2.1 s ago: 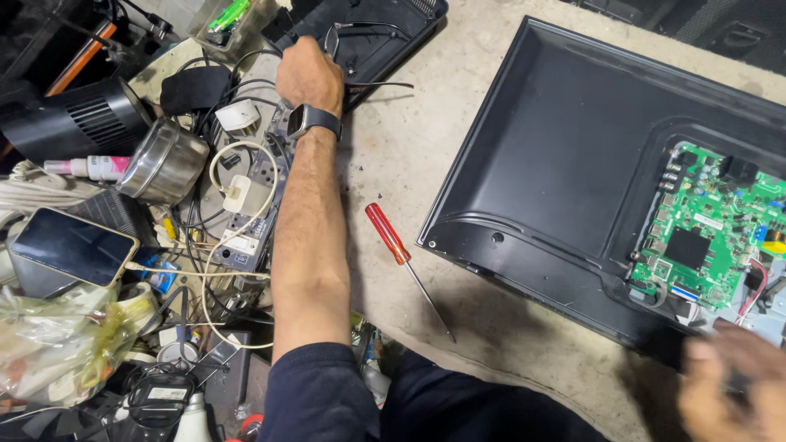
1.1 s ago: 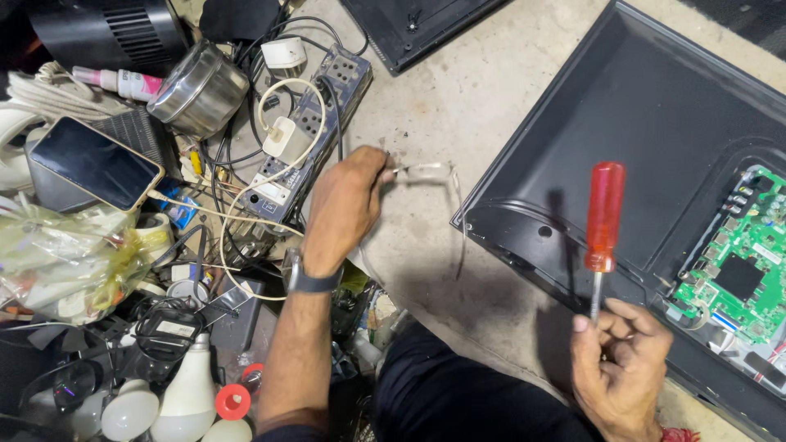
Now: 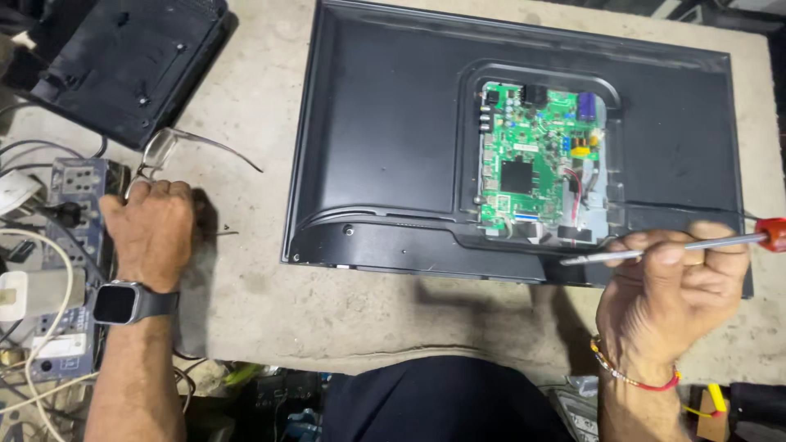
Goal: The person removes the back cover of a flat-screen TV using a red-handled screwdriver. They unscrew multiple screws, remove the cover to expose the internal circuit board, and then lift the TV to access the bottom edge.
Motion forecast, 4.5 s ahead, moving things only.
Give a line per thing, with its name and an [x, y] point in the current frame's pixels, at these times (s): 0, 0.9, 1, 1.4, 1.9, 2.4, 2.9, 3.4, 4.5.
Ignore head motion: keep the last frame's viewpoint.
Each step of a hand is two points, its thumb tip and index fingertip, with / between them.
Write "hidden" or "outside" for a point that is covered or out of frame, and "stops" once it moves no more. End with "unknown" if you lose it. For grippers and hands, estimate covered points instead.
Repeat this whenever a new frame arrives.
red-handled screwdriver: [743, 238] [710, 361] [710, 361] [705, 411] [706, 244] [687, 203] [661, 15] [602, 12] outside
left hand: [172, 208]/[179, 202] [477, 295]/[488, 291] [477, 293]/[488, 289] [488, 286]/[494, 277] [494, 241]/[500, 235] [503, 227]/[509, 212] [494, 108]/[488, 76] [493, 120]/[492, 109] [495, 114]/[479, 92]
right hand: [666, 248]/[693, 234] [573, 325]/[604, 319] [574, 324]/[604, 317] [569, 334]/[602, 332] [583, 265]/[608, 255] [571, 242]/[589, 226] [564, 56]/[569, 61] [523, 64]/[531, 66] [521, 40]/[534, 54]

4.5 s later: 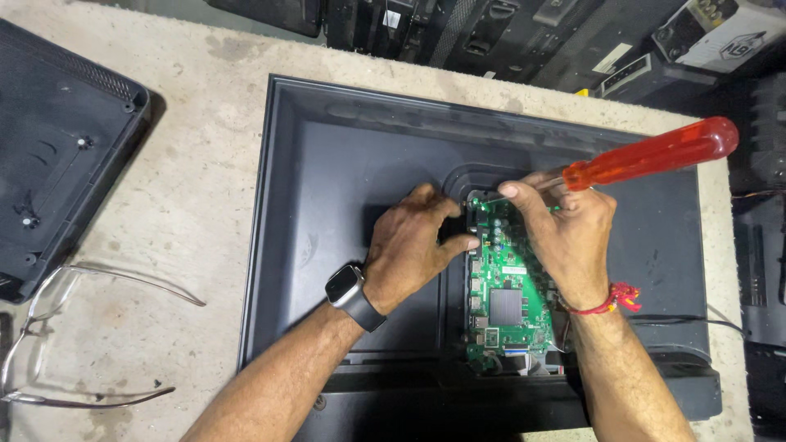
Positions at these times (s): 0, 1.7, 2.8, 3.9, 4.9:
red-handled screwdriver: [592, 172] hidden [692, 324] [673, 404] [611, 382]
left hand: [475, 245]/[456, 214] [106, 411]/[87, 420] [339, 422]/[361, 420] [407, 397]/[439, 360] [436, 415]/[433, 380]
right hand: [508, 182]/[520, 195] [462, 183]/[464, 175] [578, 311]/[580, 316] [566, 386]/[577, 387] [516, 371]/[524, 356]

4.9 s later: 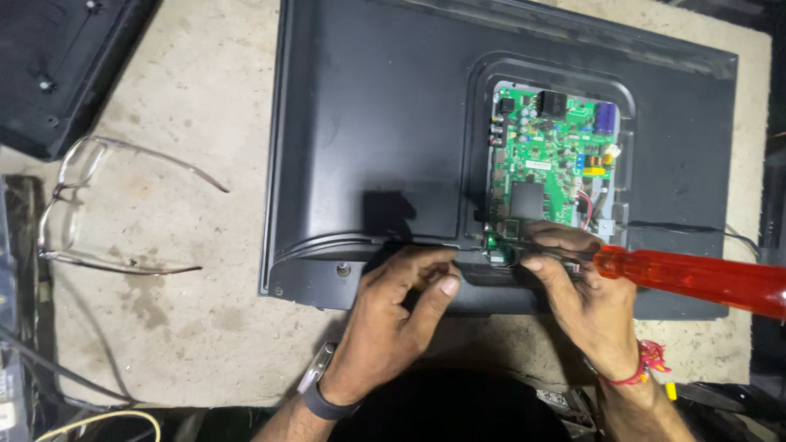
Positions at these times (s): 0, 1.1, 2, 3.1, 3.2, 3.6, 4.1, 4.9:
red-handled screwdriver: [626, 265] [591, 254] [603, 258] [495, 253] [446, 243] [412, 247] [388, 262] [365, 225]
left hand: [453, 283]/[451, 255] [242, 296]/[226, 288] [238, 293]/[221, 285] [230, 324]/[211, 320] [224, 329]/[206, 325] [213, 324]/[198, 319] [279, 302]/[252, 282] [323, 248]/[324, 224]
right hand: [530, 259]/[540, 244] [526, 239]/[525, 235] [529, 256]/[539, 236] [408, 253]/[421, 252] [365, 252]/[370, 247] [343, 268]/[342, 250] [320, 277]/[321, 250] [356, 304]/[327, 265]

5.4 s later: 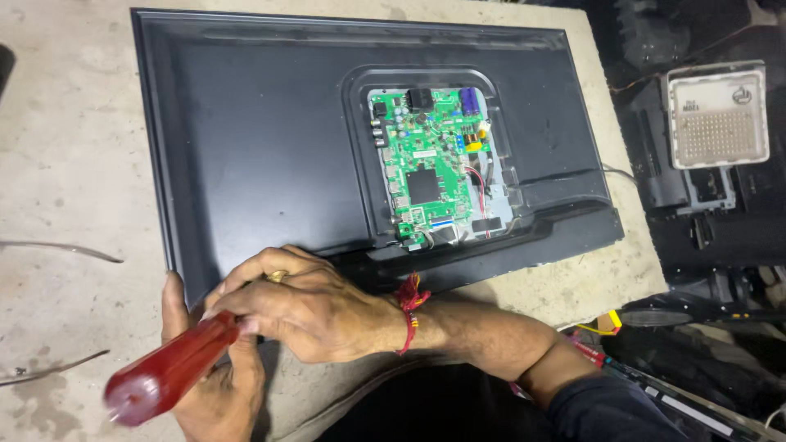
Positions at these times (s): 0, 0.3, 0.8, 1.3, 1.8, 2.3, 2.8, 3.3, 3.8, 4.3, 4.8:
red-handled screwdriver: [203, 344] [215, 356] [217, 357] [334, 273] [282, 292] [193, 308] [197, 380] outside [180, 370] [188, 362] [207, 362]
left hand: [246, 315]/[173, 289] [267, 336]/[160, 304] [264, 330]/[171, 296] [283, 356]/[152, 332] [209, 384]/[184, 381] outside/[108, 440] [196, 386]/[177, 377] [188, 387]/[161, 375] [193, 383]/[159, 379] [195, 381]/[180, 372] [203, 377]/[171, 377]
right hand: [248, 335]/[227, 309] [253, 341]/[235, 318] [259, 351]/[241, 325] [303, 304]/[273, 280] [238, 327]/[233, 284] [186, 356]/[163, 342] [173, 418]/[138, 409] outside [184, 399]/[141, 372] [198, 391]/[156, 386] [195, 406]/[157, 397]

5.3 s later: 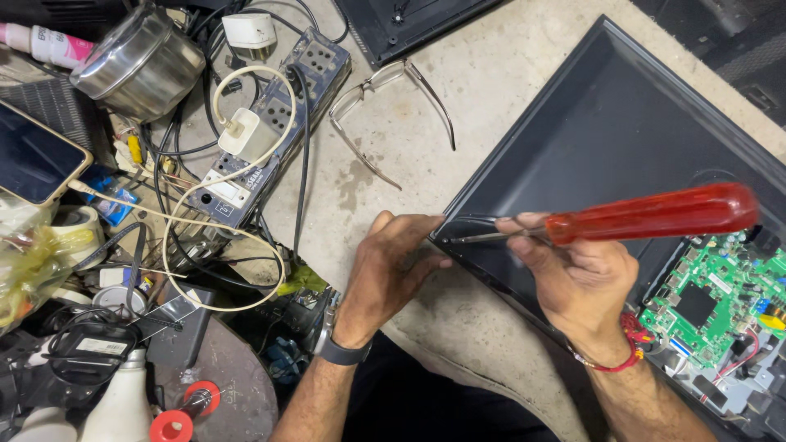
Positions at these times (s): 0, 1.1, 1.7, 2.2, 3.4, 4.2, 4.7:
red-handled screwdriver: [577, 226] outside outside outside outside outside outside
left hand: [451, 265]/[447, 218] [417, 137]/[414, 124] [500, 242]/[498, 217] [600, 395]/[600, 383] outside outside outside
right hand: [519, 237]/[525, 221] outside outside outside outside outside outside

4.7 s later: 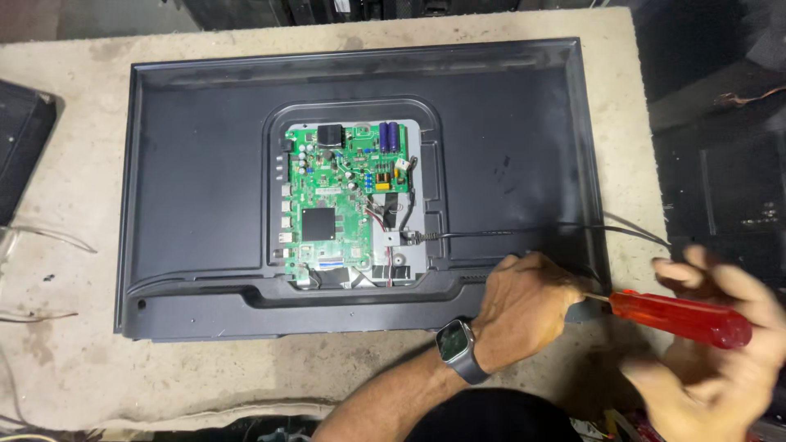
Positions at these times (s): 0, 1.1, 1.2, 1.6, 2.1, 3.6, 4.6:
red-handled screwdriver: [645, 308] [634, 278] [635, 270] [634, 257] [651, 274] outside [659, 311]
left hand: [564, 299]/[583, 291] [585, 296]/[564, 218] [582, 291]/[563, 218] [586, 295]/[555, 210] [588, 297]/[564, 212] [609, 318]/[604, 310] [627, 332]/[624, 306]
right hand: [673, 316]/[684, 274] [594, 290]/[615, 252] [586, 289]/[597, 263] [594, 286]/[597, 268] [592, 299]/[596, 276] [754, 335]/[753, 310] [630, 321]/[640, 315]

